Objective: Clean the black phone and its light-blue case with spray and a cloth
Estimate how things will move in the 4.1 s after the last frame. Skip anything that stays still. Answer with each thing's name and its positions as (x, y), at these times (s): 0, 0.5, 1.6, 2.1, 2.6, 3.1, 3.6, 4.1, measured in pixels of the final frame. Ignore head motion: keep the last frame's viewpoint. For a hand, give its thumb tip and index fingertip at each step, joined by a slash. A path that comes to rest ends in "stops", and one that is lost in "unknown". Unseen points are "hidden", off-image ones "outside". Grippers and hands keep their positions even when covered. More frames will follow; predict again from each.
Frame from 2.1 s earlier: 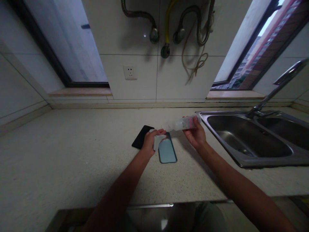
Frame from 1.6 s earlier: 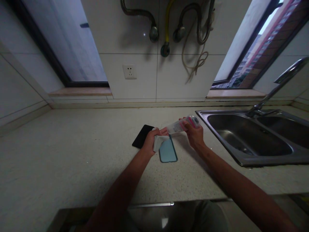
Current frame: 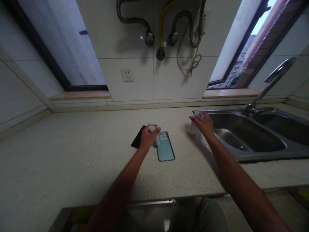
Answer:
small white cloth: (155, 134) (154, 131) (163, 132) (165, 132) (165, 138) (165, 147) (168, 138) (166, 134)
light-blue phone case: (165, 146) (165, 146) (162, 136) (164, 131) (163, 135) (164, 142) (168, 145) (169, 146)
left hand: (160, 128)/(158, 127) (159, 128)/(155, 131) (166, 136)/(169, 132) (169, 140)/(170, 127) (159, 126)/(167, 127) (153, 129)/(164, 131) (158, 128)/(170, 132) (159, 129)/(172, 131)
right hand: (191, 116)/(197, 113) (171, 132)/(170, 127) (165, 135)/(166, 131) (169, 131)/(169, 128) (169, 130)/(167, 126) (163, 148)/(160, 143) (169, 134)/(166, 135) (165, 134)/(161, 131)

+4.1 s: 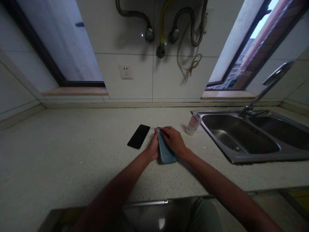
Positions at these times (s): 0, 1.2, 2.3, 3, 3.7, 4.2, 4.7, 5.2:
small white cloth: (163, 134) (160, 153) (166, 133) (161, 142) (159, 144) (165, 148) (169, 132) (164, 135)
light-blue phone case: (166, 146) (159, 140) (167, 147) (164, 144) (161, 142) (158, 139) (164, 144) (165, 146)
left hand: (157, 129)/(170, 131) (148, 126)/(163, 131) (159, 129)/(172, 135) (155, 127)/(167, 132) (154, 126)/(164, 130) (149, 125)/(164, 130) (157, 127)/(169, 134) (160, 128)/(172, 134)
right hand: (163, 133)/(158, 131) (156, 155)/(154, 157) (167, 131)/(163, 133) (158, 143)/(154, 140) (158, 144)/(154, 143) (167, 149)/(164, 154) (168, 131)/(165, 131) (162, 135)/(159, 132)

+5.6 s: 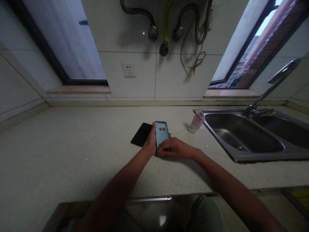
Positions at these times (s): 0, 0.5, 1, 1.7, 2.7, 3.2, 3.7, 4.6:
small white cloth: (162, 152) (167, 139) (169, 135) (165, 139) (171, 132) (163, 154) (171, 129) (174, 128)
light-blue phone case: (163, 137) (162, 139) (164, 140) (167, 145) (169, 148) (162, 138) (163, 136) (170, 144)
left hand: (153, 124)/(166, 130) (155, 121)/(165, 129) (157, 124)/(169, 132) (162, 126)/(171, 136) (164, 129)/(178, 143) (155, 123)/(166, 132) (161, 122)/(165, 128) (169, 143)/(169, 131)
right hand: (161, 155)/(159, 156) (168, 140)/(165, 140) (170, 133)/(168, 133) (167, 140)/(163, 142) (171, 130)/(168, 131) (161, 154)/(160, 157) (174, 127)/(175, 127) (172, 126)/(171, 124)

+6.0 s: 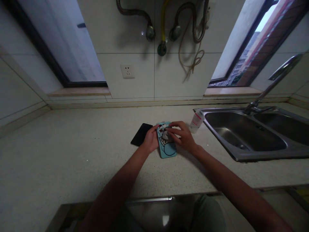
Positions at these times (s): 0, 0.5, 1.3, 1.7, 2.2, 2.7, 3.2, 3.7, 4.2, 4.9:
small white cloth: (167, 135) (163, 137) (162, 135) (157, 143) (166, 139) (169, 123) (168, 153) (164, 127) (157, 131) (162, 159)
left hand: (160, 125)/(166, 123) (160, 124)/(165, 124) (159, 125)/(164, 125) (157, 125)/(162, 125) (156, 126)/(161, 124) (156, 127)/(160, 124) (158, 127)/(161, 126) (163, 130)/(165, 127) (156, 125)/(162, 126) (153, 122)/(163, 124)
right hand: (170, 133)/(165, 130) (166, 140)/(161, 139) (166, 138)/(161, 137) (162, 149)/(159, 152) (173, 139)/(170, 141) (168, 123)/(164, 121) (174, 151)/(173, 151) (167, 124)/(166, 125) (160, 127)/(157, 128) (163, 155)/(162, 156)

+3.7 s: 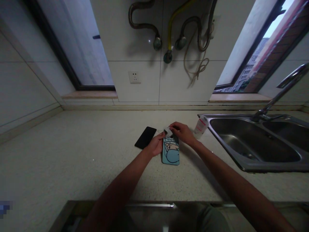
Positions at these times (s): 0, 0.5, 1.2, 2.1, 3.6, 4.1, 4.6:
small white cloth: (168, 131) (161, 135) (165, 163) (174, 136) (178, 139) (179, 135) (184, 136)
light-blue phone case: (170, 147) (170, 146) (168, 142) (171, 144) (171, 136) (170, 142) (169, 142)
left hand: (167, 134)/(169, 132) (160, 129)/(166, 130) (157, 126)/(167, 128) (167, 133)/(168, 131) (172, 134)/(170, 129) (172, 143)/(174, 135) (171, 135)/(170, 134)
right hand: (171, 128)/(169, 129) (164, 131)/(160, 132) (166, 160)/(165, 160) (176, 134)/(174, 133) (176, 136)/(175, 138) (179, 131)/(178, 134) (177, 132)/(181, 136)

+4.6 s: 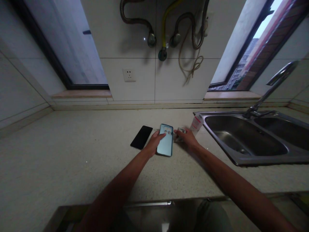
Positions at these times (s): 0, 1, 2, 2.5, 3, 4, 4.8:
small white cloth: (180, 134) (182, 132) (176, 131) (172, 125) (163, 143) (157, 140) (154, 133)
light-blue phone case: (165, 140) (175, 143) stops
black phone: (141, 137) (145, 136) (154, 135) (163, 140) (159, 138) stops
left hand: (167, 133)/(166, 132) (149, 136)/(141, 131) (145, 124)/(158, 128) (152, 127)/(170, 130) (150, 125)/(166, 129) stops
right hand: (173, 130)/(177, 134) (177, 132)/(180, 136) (173, 133)/(174, 132) (174, 126)/(173, 122) (165, 145)/(161, 147) (160, 147)/(153, 148) (156, 147)/(150, 139)

